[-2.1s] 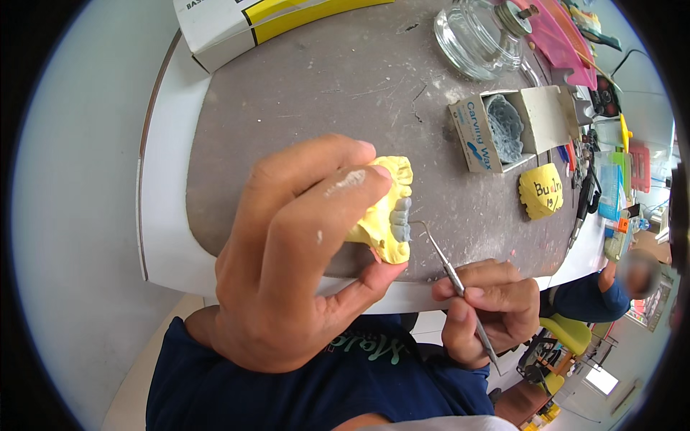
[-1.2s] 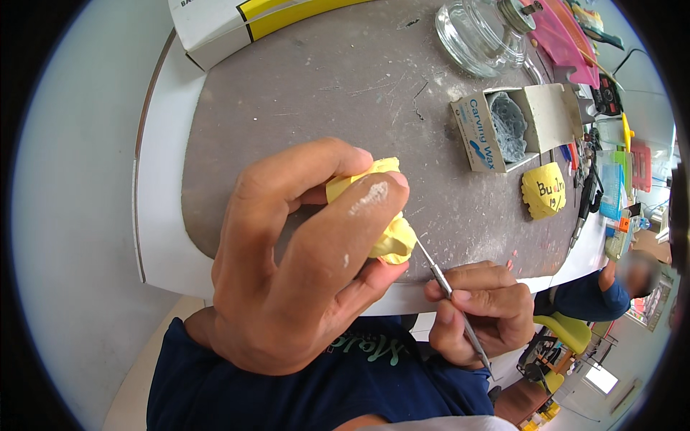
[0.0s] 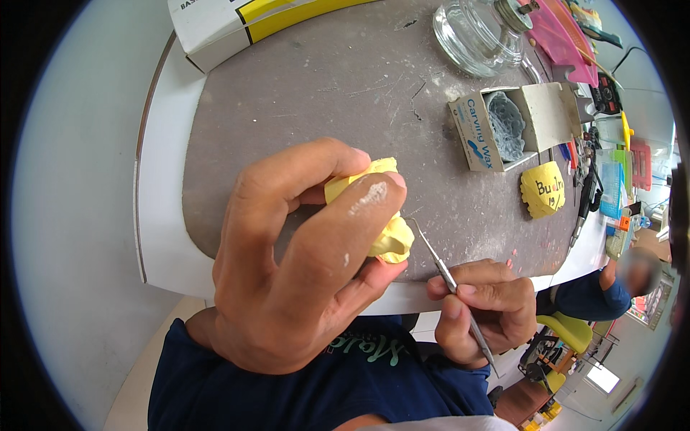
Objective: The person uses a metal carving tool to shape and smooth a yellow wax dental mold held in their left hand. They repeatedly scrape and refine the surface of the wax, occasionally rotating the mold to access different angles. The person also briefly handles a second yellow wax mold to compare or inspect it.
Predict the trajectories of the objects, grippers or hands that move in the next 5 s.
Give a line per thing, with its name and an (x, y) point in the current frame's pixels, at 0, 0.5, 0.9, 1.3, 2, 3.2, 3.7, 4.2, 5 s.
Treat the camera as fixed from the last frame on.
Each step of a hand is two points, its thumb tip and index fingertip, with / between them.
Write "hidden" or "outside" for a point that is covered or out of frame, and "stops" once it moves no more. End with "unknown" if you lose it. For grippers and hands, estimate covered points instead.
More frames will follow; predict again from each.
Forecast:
yellow dental cast with gray wax teeth: (373, 212) (370, 210) (366, 199) (360, 208) (374, 209) (369, 209) (377, 210) (379, 211) (371, 211)
metal carving tool: (453, 288) (594, 237) (598, 91) (610, 103) (454, 291) (448, 290) (446, 290) (443, 291) (481, 291)
right hand: (431, 296)/(462, 289) (589, 248)/(603, 226) (592, 76)/(588, 72) (602, 84)/(592, 67) (428, 297)/(459, 290) (423, 294)/(455, 290) (421, 295)/(452, 291) (415, 294)/(447, 288) (464, 300)/(498, 287)

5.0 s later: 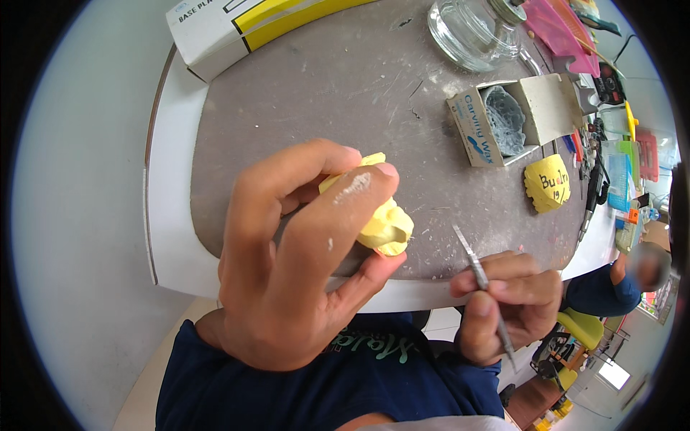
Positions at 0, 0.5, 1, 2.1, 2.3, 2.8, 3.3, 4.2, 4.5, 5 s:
yellow dental cast with gray wax teeth: (373, 209) (361, 195) (354, 193) (354, 196) (368, 198) (379, 201) stops
metal carving tool: (484, 286) (611, 98) (610, 95) (608, 94) (629, 123) (456, 285) (441, 287) stops
left hand: (388, 250)/(380, 173) (368, 241)/(346, 159) (366, 233)/(341, 162) (368, 237)/(336, 157) (369, 239)/(359, 159) (375, 238)/(381, 164) (375, 240)/(379, 166) stops
right hand: (467, 294)/(501, 281) (605, 82)/(601, 79) (594, 67)/(584, 55) (594, 65)/(582, 54) (619, 121)/(611, 93) (427, 291)/(461, 284) (409, 291)/(442, 285) (409, 290)/(442, 283) (412, 289)/(445, 283) (412, 293)/(448, 284)

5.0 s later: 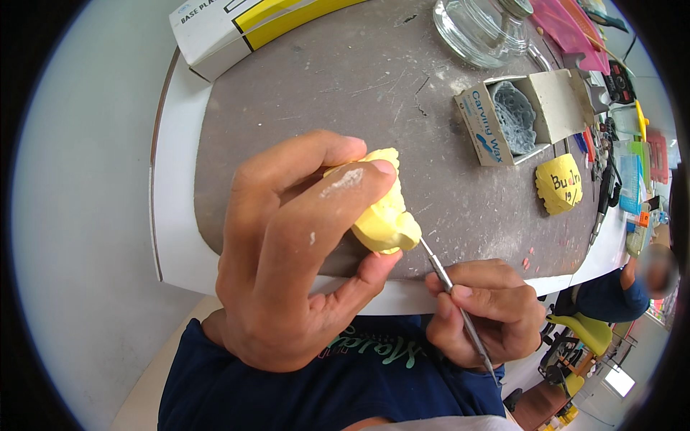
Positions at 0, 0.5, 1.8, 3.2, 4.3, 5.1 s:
yellow dental cast with gray wax teeth: (379, 204) (382, 204) (356, 190) (360, 186) (377, 210) (363, 214)
metal carving tool: (452, 291) (446, 288) (630, 127) (604, 82) (497, 298) (444, 293)
left hand: (384, 245)/(379, 167) (383, 245)/(379, 169) (368, 237)/(342, 149) (360, 237)/(356, 139) (389, 248)/(374, 167) (383, 244)/(370, 170)
right hand: (417, 298)/(455, 289) (413, 292)/(448, 285) (624, 109)/(619, 105) (591, 57)/(588, 56) (472, 308)/(511, 299) (415, 289)/(449, 292)

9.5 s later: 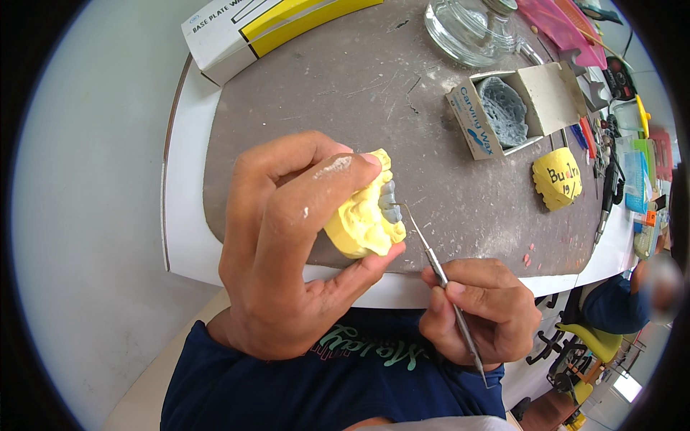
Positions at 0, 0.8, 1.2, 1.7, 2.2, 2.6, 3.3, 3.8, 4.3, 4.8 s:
yellow dental cast with gray wax teeth: (364, 206) (364, 206) (364, 207) (363, 206) (355, 206) (349, 202) (359, 202) (362, 201) (351, 197) (343, 192)
metal carving tool: (446, 286) (448, 286) (449, 285) (451, 285) (456, 286) (447, 291) (439, 292) (437, 288) (481, 289) (608, 276)
right hand: (415, 285)/(451, 285) (417, 286)/(453, 285) (418, 285)/(455, 285) (418, 285)/(454, 284) (424, 285)/(460, 285) (417, 292)/(455, 290) (419, 292)/(449, 290) (410, 289)/(443, 286) (449, 293)/(490, 289) (597, 273)/(613, 262)

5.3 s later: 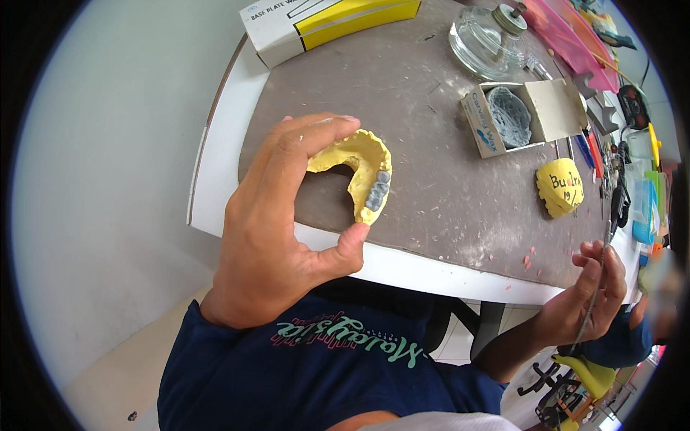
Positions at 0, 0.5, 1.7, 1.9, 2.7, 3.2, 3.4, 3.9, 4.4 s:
yellow dental cast with gray wax teeth: (354, 166) (353, 168) (401, 130) (403, 122) (409, 121) (408, 115) (401, 122) (390, 136) (383, 144)
metal carving tool: (599, 272) (589, 271) (619, 108) (602, 92) (591, 85) (592, 86) (594, 86) (594, 87) (494, 252)
left hand: (347, 223)/(345, 131) (340, 222)/(348, 131) (353, 158)/(419, 91) (357, 149)/(404, 82) (361, 151)/(377, 118) (363, 151)/(381, 117) (371, 194)/(395, 134) (362, 192)/(412, 99) (372, 207)/(407, 105)
right hand: (597, 262)/(609, 250) (582, 256)/(595, 245) (606, 92)/(604, 83) (591, 77)/(589, 70) (586, 82)/(587, 70) (587, 84)/(589, 71) (587, 82)/(589, 69) (588, 82)/(589, 68) (475, 268)/(501, 249)

